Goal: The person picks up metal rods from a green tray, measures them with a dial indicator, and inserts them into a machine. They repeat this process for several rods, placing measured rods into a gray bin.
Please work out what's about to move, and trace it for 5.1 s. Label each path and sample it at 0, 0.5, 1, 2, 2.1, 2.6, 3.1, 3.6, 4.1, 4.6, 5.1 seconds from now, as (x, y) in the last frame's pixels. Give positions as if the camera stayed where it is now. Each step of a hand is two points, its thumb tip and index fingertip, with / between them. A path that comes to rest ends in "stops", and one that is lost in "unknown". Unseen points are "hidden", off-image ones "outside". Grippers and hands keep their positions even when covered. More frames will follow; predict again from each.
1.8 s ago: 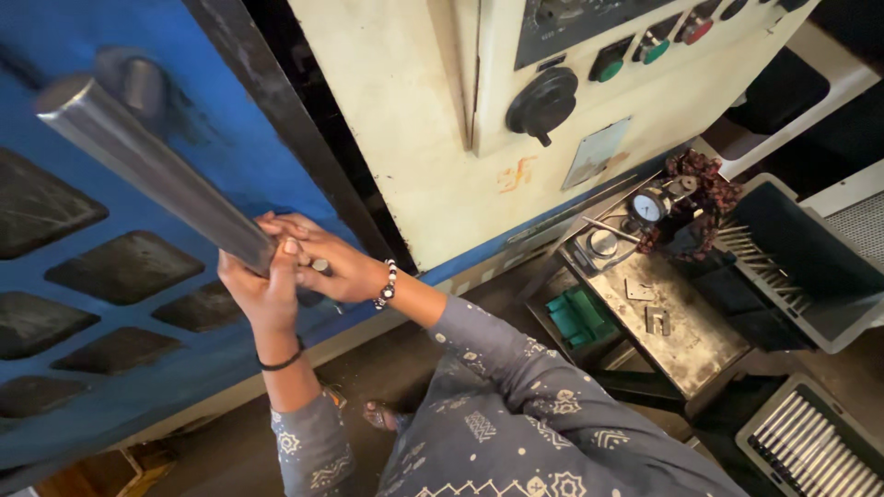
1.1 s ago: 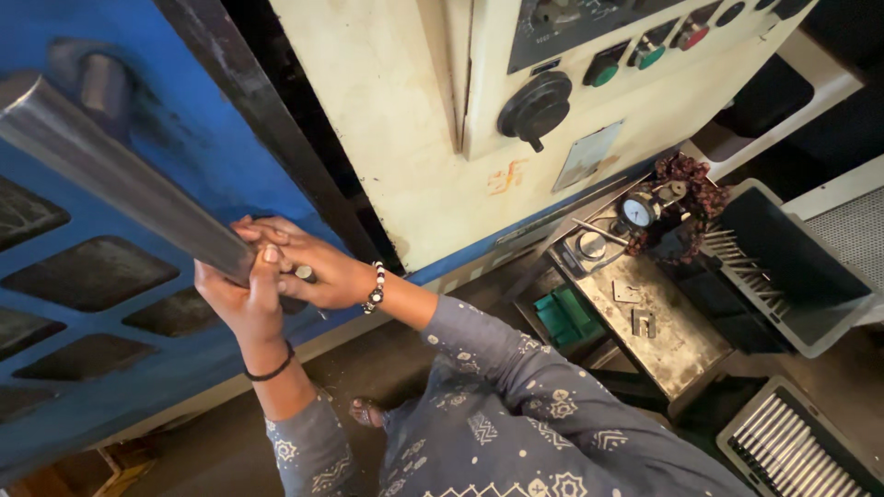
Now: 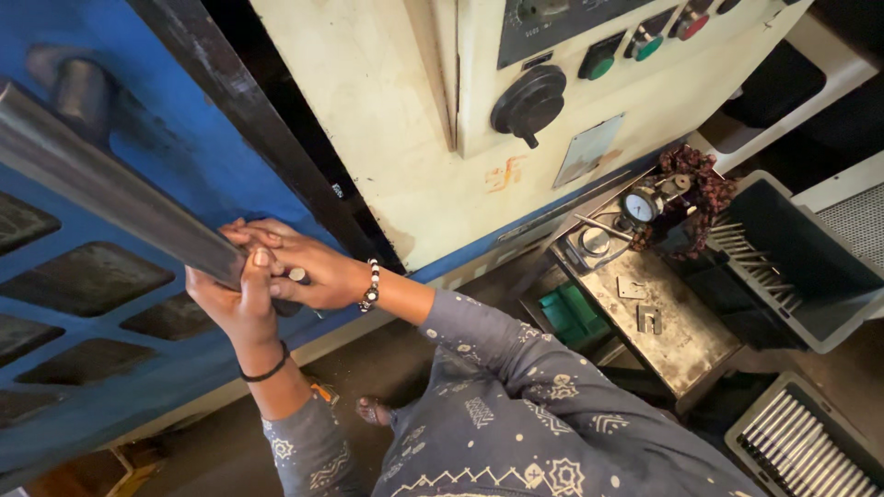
blue sliding machine door with steel handle: (110, 214) (111, 214) (110, 216) (111, 217) (109, 218) (108, 211) (52, 237) outside outside outside outside
metal rod with thin stem: (304, 286) (303, 286) (305, 285) (304, 288) (304, 288) (300, 288) (247, 316) (214, 335) (161, 368) (49, 413) (191, 246)
left hand: (259, 247)/(244, 238) (259, 247)/(247, 237) (262, 247)/(247, 238) (260, 250)/(248, 241) (260, 251)/(248, 241) (260, 252)/(247, 244) (196, 283)/(188, 277) (173, 308)/(155, 293) (99, 348)/(76, 336) (11, 396)/outside (21, 387)/outside
right hand: (263, 294)/(236, 257) (262, 297)/(231, 252) (266, 296)/(235, 252) (262, 300)/(228, 244) (263, 300)/(228, 247) (261, 302)/(228, 246) (202, 336)/(167, 283) (174, 338)/(138, 298) (114, 360)/(94, 328) (3, 432)/outside (162, 206)/(171, 225)

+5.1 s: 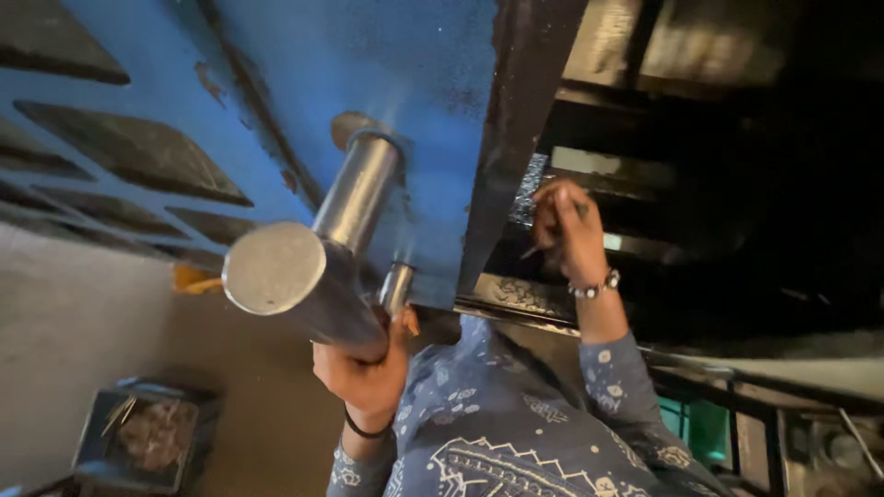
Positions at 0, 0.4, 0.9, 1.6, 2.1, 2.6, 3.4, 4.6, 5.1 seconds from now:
blue sliding machine door with steel handle: (242, 145) (226, 169) (217, 180) (209, 174) (263, 176) (213, 169) (177, 229) (192, 182) (292, 199)
metal rod with thin stem: (546, 240) (485, 150) (478, 108) (492, 117) (487, 111) (494, 95) (475, 96) (472, 88) hidden
machined shiny metal rod: hidden hidden hidden hidden hidden (471, 142) (480, 144) (480, 137) (531, 164)
left hand: (400, 310)/(373, 315) (360, 299)/(342, 307) (350, 308)/(336, 316) (348, 314)/(340, 322) (349, 304)/(339, 312) (345, 317)/(340, 328) (341, 331)/(330, 342) (339, 320)/(335, 328) (338, 290)/(304, 295)
right hand: (558, 192)/(534, 203) (494, 96)/(474, 104) (482, 65)/(469, 70) (522, 72)/(498, 89) (489, 55)/(473, 78) (487, 79)/(495, 77) (457, 160)/(490, 105) (457, 152)/(497, 89) (522, 171)/(520, 171)

